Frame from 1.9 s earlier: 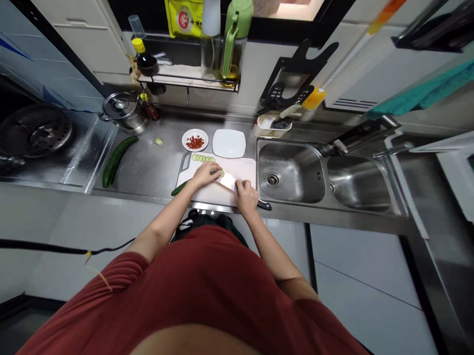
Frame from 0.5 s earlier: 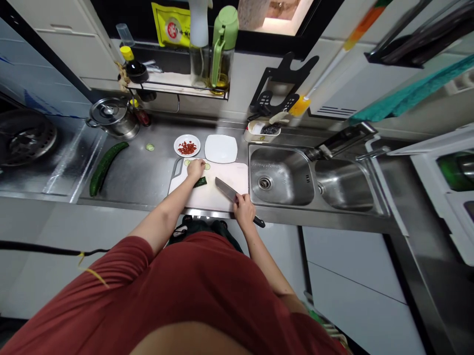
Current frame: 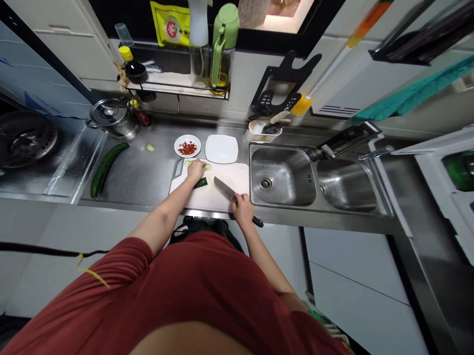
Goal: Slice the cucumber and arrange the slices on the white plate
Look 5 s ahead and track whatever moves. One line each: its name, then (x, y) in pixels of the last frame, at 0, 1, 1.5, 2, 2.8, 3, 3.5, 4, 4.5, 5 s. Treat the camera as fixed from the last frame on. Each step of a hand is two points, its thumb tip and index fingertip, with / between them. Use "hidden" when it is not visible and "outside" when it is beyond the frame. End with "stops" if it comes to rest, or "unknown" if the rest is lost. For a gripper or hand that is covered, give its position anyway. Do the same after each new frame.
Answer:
kitchen knife with black handle: (233, 195) (229, 194) (225, 193) (219, 191) (212, 192) (212, 192) (212, 192) (211, 192) (210, 190) (209, 188)
cucumber with cut end: (196, 184) (184, 189) stops
left hand: (206, 168)/(207, 165) (205, 176)/(206, 174) (200, 180)/(202, 178) (202, 182)/(205, 180) unknown
right hand: (235, 203)/(235, 195) (232, 199)/(231, 198) (226, 198)/(225, 197) (220, 196)/(220, 196) (214, 198)/(214, 196) (214, 198)/(214, 197) (214, 200)/(213, 198) (214, 200)/(212, 197) (213, 198)/(211, 195) (211, 194)/(210, 191)

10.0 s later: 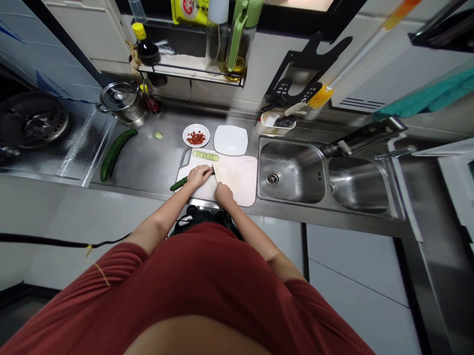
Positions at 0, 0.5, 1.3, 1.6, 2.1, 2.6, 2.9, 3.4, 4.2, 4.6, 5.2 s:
kitchen knife with black handle: (217, 181) (216, 180) (217, 181) (216, 179) (219, 187) (215, 178) (216, 181) (220, 189) (233, 187) (236, 188) (241, 190)
cucumber slice: hidden hidden hidden hidden hidden hidden hidden hidden (220, 176) (222, 177) (214, 154)
left hand: (211, 172)/(212, 172) (211, 172)/(212, 172) (211, 172)/(213, 170) (211, 172)/(213, 170) (211, 172)/(213, 170) (211, 172)/(213, 171) (211, 172)/(213, 170) (211, 172)/(212, 169) (214, 171)/(215, 167) (220, 175)/(221, 173) (214, 157)/(217, 155)
right hand: (220, 191)/(218, 188) (218, 188)/(217, 185) (218, 190)/(217, 187) (218, 187)/(216, 184) (221, 196)/(219, 193) (217, 186)/(216, 183) (218, 190)/(218, 186) (223, 198)/(222, 195) (238, 192)/(236, 183) (241, 193)/(240, 184) (245, 197)/(244, 187)

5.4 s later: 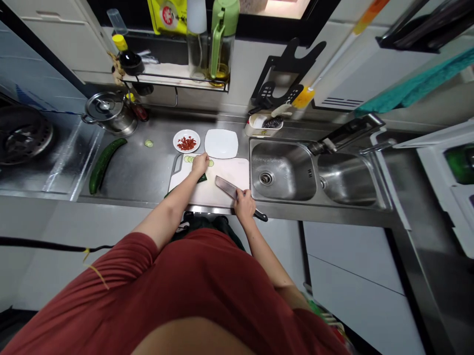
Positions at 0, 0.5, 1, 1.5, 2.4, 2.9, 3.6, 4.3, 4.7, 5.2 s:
kitchen knife with black handle: (234, 192) (234, 190) (233, 187) (234, 187) (236, 185) (237, 186) (239, 187) (235, 187) (226, 187) (220, 191)
cucumber with cut end: (186, 184) (186, 184) (185, 184) (179, 175) (160, 173) stops
cucumber slice: hidden hidden hidden hidden hidden hidden (207, 161) (200, 171) (197, 175) (199, 178)
left hand: (207, 161)/(209, 160) (206, 160)/(208, 160) (198, 186)/(196, 174) (187, 177)/(185, 167) (169, 170)/(163, 164) (170, 164)/(162, 159) (209, 164)/(210, 161) (199, 171)/(198, 168) (198, 177)/(196, 178) (197, 179)/(194, 180)
right hand: (238, 200)/(238, 190) (237, 198)/(237, 190) (235, 192)/(235, 187) (236, 193)/(235, 189) (238, 193)/(237, 188) (239, 192)/(238, 188) (241, 195)/(240, 190) (237, 194)/(236, 189) (229, 194)/(227, 189) (224, 196)/(223, 195)

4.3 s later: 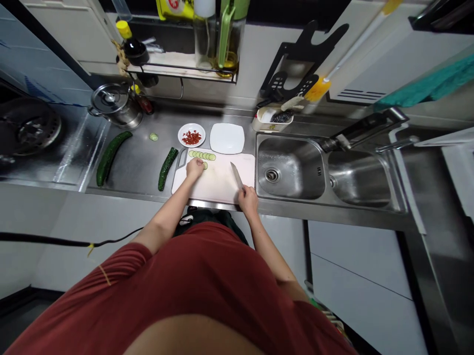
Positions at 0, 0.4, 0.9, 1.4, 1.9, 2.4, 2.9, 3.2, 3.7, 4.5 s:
kitchen knife with black handle: (240, 183) (231, 183) (225, 187) stops
left hand: (203, 166)/(203, 163) (202, 172)/(200, 173) (201, 174)/(198, 175) (200, 170)/(197, 170) stops
right hand: (242, 190)/(241, 186) (233, 190)/(232, 185) (228, 192)/(228, 191) (224, 192)/(223, 191) (228, 192)/(224, 190) (228, 192)/(224, 190) (225, 188)/(222, 187) (225, 188)/(222, 187) (226, 191)/(223, 189) (228, 192)/(225, 190)

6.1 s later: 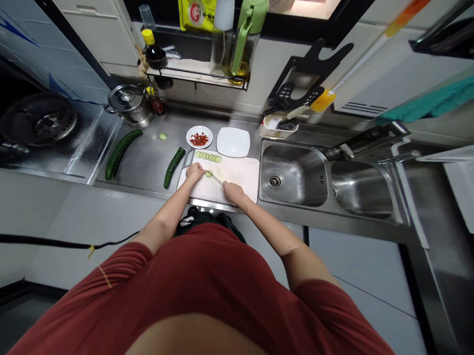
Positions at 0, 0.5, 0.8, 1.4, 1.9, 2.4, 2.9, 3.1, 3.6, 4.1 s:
kitchen knife with black handle: (222, 184) (225, 186) (227, 190) (235, 192) (242, 190) (242, 190) (243, 189) (245, 189) (245, 191) (241, 189)
cucumber slice: (209, 174) (209, 174) (209, 174) (210, 174) (200, 162) stops
left hand: (207, 171)/(201, 171) (205, 170)/(202, 171) (207, 173)/(206, 170) (208, 174)/(207, 172) (198, 163)/(197, 163) (195, 163)/(195, 161) (203, 160)/(202, 157) (216, 161)/(216, 156) (217, 160)/(219, 156) (211, 166)/(211, 164)
right hand: (228, 188)/(225, 187) (232, 190)/(228, 189) (234, 196)/(231, 194) (237, 198)/(237, 197) (244, 195)/(245, 195) (244, 194)/(244, 194) (245, 194)/(245, 194) (246, 194)/(247, 194) (247, 196)/(248, 197) (243, 194)/(244, 194)

